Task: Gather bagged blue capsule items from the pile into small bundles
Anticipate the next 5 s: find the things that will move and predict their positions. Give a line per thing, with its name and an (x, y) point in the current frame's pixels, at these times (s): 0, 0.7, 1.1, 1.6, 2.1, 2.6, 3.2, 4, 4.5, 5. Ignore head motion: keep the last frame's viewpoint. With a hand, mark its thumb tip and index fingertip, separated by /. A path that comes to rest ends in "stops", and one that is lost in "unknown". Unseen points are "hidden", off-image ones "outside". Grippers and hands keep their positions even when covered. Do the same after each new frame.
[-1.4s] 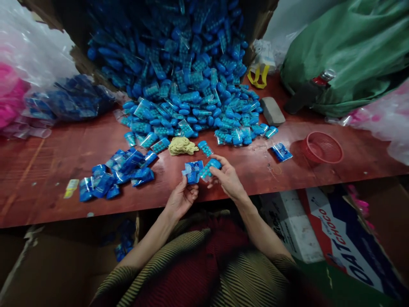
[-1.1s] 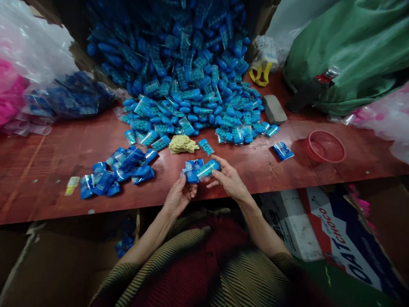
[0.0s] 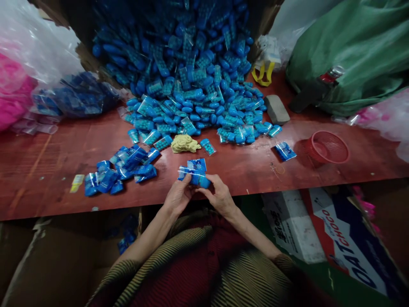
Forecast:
blue capsule-shaped bottle: (200, 180) (200, 183) (200, 178) (203, 185) (197, 187) (151, 157) (151, 154) (147, 159) stops
blue printed plastic sleeve: (190, 177) (197, 179) (197, 176) (201, 183) (196, 184) (151, 155) (151, 153) (148, 157) stops
left hand: (191, 172)/(193, 177) (199, 186)/(205, 180) (200, 178)/(205, 177) (208, 187)/(208, 184) (197, 181)/(199, 183) (175, 175)/(179, 174) (172, 165)/(171, 154) (196, 167)/(195, 169) (195, 172)/(192, 175) (197, 164)/(194, 166)
right hand: (200, 190)/(203, 178) (203, 195)/(201, 169) (203, 186)/(198, 169) (204, 176)/(196, 175) (200, 177)/(195, 175) (199, 166)/(198, 167) (198, 163)/(198, 163) (198, 166)/(197, 165) (198, 161)/(202, 171) unknown

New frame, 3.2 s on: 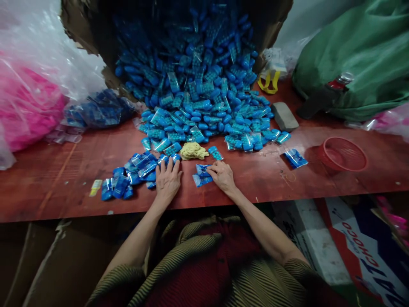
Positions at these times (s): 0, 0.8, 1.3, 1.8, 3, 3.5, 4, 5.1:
blue capsule-shaped bottle: (215, 153) (215, 153) (215, 153) (215, 153) (215, 153) (215, 153) (218, 153) (222, 169)
small stack of blue sleeves: (203, 175) (206, 169) (206, 169) (206, 172) (211, 166) stops
left hand: (181, 171)/(180, 160) (205, 173)/(204, 175) (204, 178)/(201, 181) (206, 170)/(202, 173) (203, 168)/(201, 173) (203, 168)/(203, 175) (197, 169)/(199, 177) (199, 173)/(202, 179)
right hand: (207, 169)/(206, 170) (206, 172)/(205, 171) (206, 168)/(211, 177) unknown

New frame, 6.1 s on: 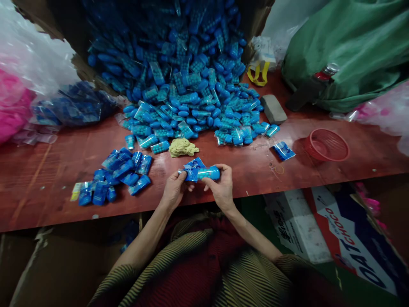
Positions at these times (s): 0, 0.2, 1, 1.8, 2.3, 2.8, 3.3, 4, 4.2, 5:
blue capsule-shaped bottle: (209, 174) (206, 174) (200, 176) (199, 173) (200, 181) (199, 182) (198, 182) (198, 181) (198, 184) (193, 182)
blue printed plastic sleeve: (190, 175) (190, 175) (185, 167) (191, 169) (192, 175) (190, 178) (190, 177) (191, 177) (191, 178) (186, 178)
left hand: (188, 171)/(189, 176) (187, 170)/(186, 174) (190, 167)/(190, 169) (198, 175)/(201, 174) (199, 181)/(201, 178) (199, 181)/(205, 181) (198, 181)/(205, 180) (199, 181)/(205, 185) (199, 184)/(202, 183) (194, 179)/(200, 181)
right hand: (203, 178)/(217, 168) (204, 179)/(213, 169) (199, 183)/(205, 177) (201, 182)/(203, 169) (201, 192)/(196, 167) (201, 192)/(191, 171) (200, 193)/(190, 171) (201, 192)/(192, 171) (202, 195)/(191, 173) (197, 186)/(190, 174)

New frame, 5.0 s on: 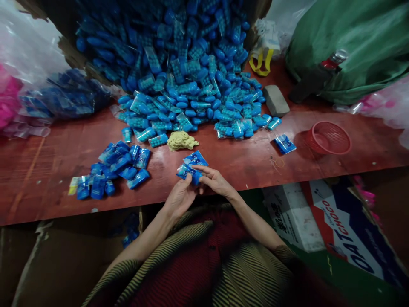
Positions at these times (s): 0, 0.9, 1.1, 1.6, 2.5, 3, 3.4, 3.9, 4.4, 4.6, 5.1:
left hand: (193, 173)/(199, 175) (194, 176)/(200, 177) (196, 179)/(199, 178) (192, 170)/(192, 177) (191, 166)/(191, 173) (188, 167)/(187, 168) (186, 163)/(185, 164) (187, 163)/(186, 167) (188, 169)/(191, 168) (189, 168)/(192, 168) (188, 166)/(190, 170)
right hand: (196, 180)/(189, 167) (196, 180)/(190, 168) (197, 175)/(192, 164) (196, 175)/(192, 168) (197, 173)/(196, 162) (196, 174)/(199, 160) (195, 173)/(197, 164) (196, 173)/(199, 167) (197, 180)/(193, 160) stops

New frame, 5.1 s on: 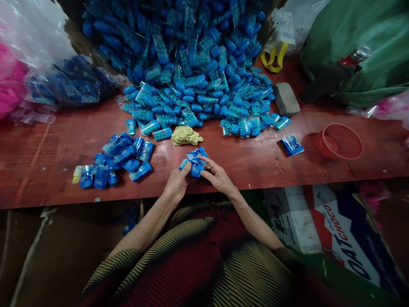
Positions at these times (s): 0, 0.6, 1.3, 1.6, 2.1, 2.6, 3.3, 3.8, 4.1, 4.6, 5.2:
blue capsule-shaped bottle: (196, 167) (198, 168) (197, 171) (197, 171) (197, 171) (196, 171) (196, 170) (200, 168) (200, 169) (210, 167) (209, 159)
left hand: (192, 162)/(194, 166) (195, 163)/(195, 171) (198, 165)/(197, 170) (197, 164)/(195, 167) (196, 163)/(196, 170) (193, 160)/(192, 167) (188, 160)/(184, 168) (193, 162)/(192, 165) (193, 160)/(192, 163) (187, 150)/(186, 154) (199, 158)/(200, 163)
right hand: (201, 172)/(197, 157) (203, 168)/(202, 163) (201, 169)/(201, 164) (200, 171)/(200, 163) (200, 170)/(199, 164) (198, 173)/(199, 162) (200, 172)/(200, 164) (199, 176)/(199, 163) (200, 180)/(199, 161) (214, 173)/(213, 157) (204, 169)/(199, 156)

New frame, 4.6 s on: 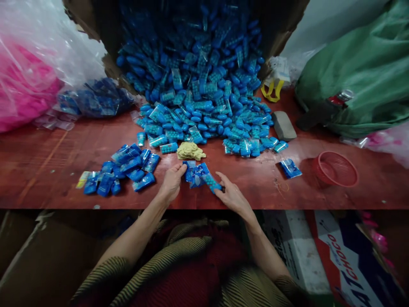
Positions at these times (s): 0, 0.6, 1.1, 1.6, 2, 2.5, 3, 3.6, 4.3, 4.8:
blue capsule-shaped bottle: (212, 183) (213, 176) (221, 175) (221, 175) (221, 175) (221, 175) (221, 175) (219, 176) (228, 178) (229, 182)
blue printed plastic sleeve: (192, 173) (196, 183) (203, 175) (203, 180) (205, 188) (205, 190) (203, 190) (199, 184) stops
left hand: (191, 165)/(190, 168) (202, 174)/(203, 178) (200, 167)/(205, 171) (204, 185)/(205, 183) (208, 192)/(207, 192) (206, 190)/(201, 191) (204, 187)/(202, 187) (197, 183)/(197, 190) (198, 183)/(195, 190) (199, 186)/(194, 192)
right hand: (215, 189)/(215, 173) (206, 184)/(203, 172) (211, 180)/(208, 180) (212, 180)/(208, 177) (210, 187)/(205, 180) (212, 183)/(207, 188) (213, 186)/(205, 179) (213, 178)/(213, 172) (225, 174)/(222, 164) (222, 180)/(217, 171)

